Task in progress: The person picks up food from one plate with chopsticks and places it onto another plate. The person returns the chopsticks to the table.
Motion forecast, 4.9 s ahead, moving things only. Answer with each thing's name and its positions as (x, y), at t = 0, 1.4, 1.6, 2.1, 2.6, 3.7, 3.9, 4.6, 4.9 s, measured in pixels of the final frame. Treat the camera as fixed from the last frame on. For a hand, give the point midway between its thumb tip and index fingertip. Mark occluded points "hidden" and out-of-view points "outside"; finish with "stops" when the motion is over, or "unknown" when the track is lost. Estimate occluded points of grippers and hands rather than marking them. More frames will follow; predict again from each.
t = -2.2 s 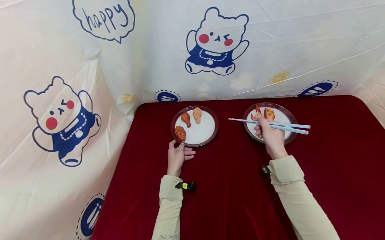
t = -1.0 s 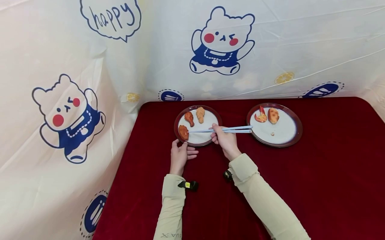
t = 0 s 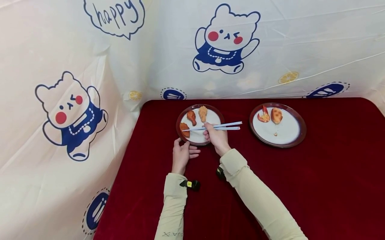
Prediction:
light blue chopsticks: (211, 128) (210, 129) (216, 128) (223, 129) (227, 128) (215, 127) (210, 132) (212, 133) (225, 124)
dark brown chicken wing: (185, 130) (188, 130) (190, 130) (194, 131) (194, 132) (195, 132) (195, 131) (196, 129) (201, 127)
right hand: (198, 125) (196, 126) (201, 124) (211, 125) (214, 124) (198, 122) (193, 130) (192, 135) (206, 120)

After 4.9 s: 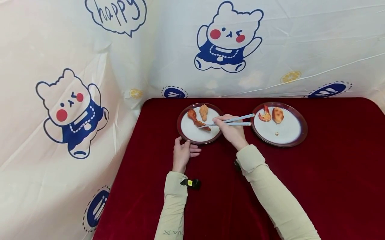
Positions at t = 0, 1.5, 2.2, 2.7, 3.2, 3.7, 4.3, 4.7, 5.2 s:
light blue chopsticks: (226, 123) (238, 131) (240, 132) (241, 131) (248, 130) (270, 126) (301, 128) (325, 132) (341, 138)
dark brown chicken wing: (202, 126) (206, 130) (207, 129) (208, 128) (212, 124) (230, 115) (256, 112) (276, 112) (291, 115)
right hand: (207, 119) (225, 124) (226, 124) (227, 124) (235, 122) (257, 116) (287, 116) (309, 119) (325, 123)

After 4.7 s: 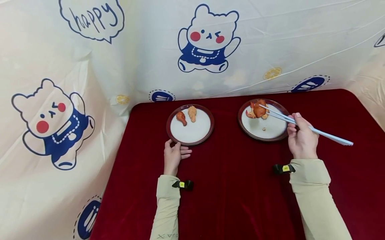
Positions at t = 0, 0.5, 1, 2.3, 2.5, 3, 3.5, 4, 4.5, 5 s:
light blue chopsticks: (305, 125) (320, 130) (325, 132) (319, 127) (319, 127) (323, 127) (325, 127) (325, 124) (302, 120) (266, 117)
dark brown chicken wing: (260, 109) (274, 111) (278, 114) (276, 117) stops
right hand: (290, 113) (305, 117) (309, 119) (303, 116) (303, 115) (306, 114) (308, 114) (306, 111) (284, 106) (248, 108)

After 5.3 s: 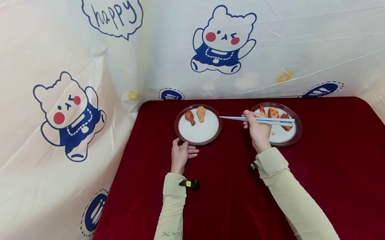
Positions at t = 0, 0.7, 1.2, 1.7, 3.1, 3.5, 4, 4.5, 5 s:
light blue chopsticks: (257, 119) (228, 117) (223, 117) (219, 117) (242, 126) (242, 126) (242, 127) (245, 128) (247, 127)
pale breaded drumstick: (201, 113) (201, 113) (201, 113) (201, 112) (216, 121) (216, 121) (216, 121) (218, 120) (220, 119)
right hand: (239, 111) (212, 110) (209, 109) (205, 110) (224, 119) (224, 120) (224, 120) (227, 120) (229, 119)

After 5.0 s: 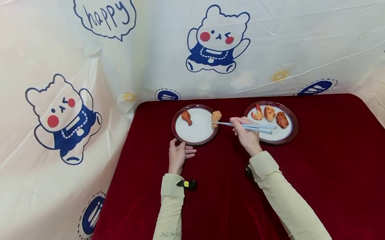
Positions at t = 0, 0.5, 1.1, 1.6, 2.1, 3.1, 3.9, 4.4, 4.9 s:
light blue chopsticks: (243, 126) (253, 125) (272, 124) (287, 126) (295, 128) (299, 133) (298, 135) stops
pale breaded drumstick: (216, 118) (223, 114) (238, 111) (251, 112) (257, 114) (262, 123) (261, 125) stops
right hand: (225, 118) (234, 116) (253, 113) (267, 114) (274, 114) (278, 122) (277, 125) stops

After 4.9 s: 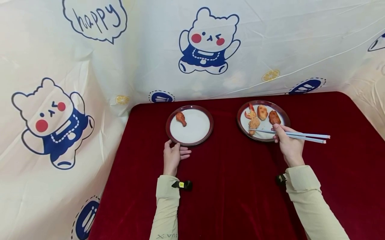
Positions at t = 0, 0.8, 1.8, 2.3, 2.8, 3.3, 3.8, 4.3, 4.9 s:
light blue chopsticks: (289, 134) (291, 134) (297, 133) (288, 128) (258, 119) (229, 115) (212, 112) (204, 114) (202, 116)
right hand: (269, 124) (272, 124) (278, 121) (268, 117) (238, 111) (209, 108) (194, 108) (187, 111) (187, 111)

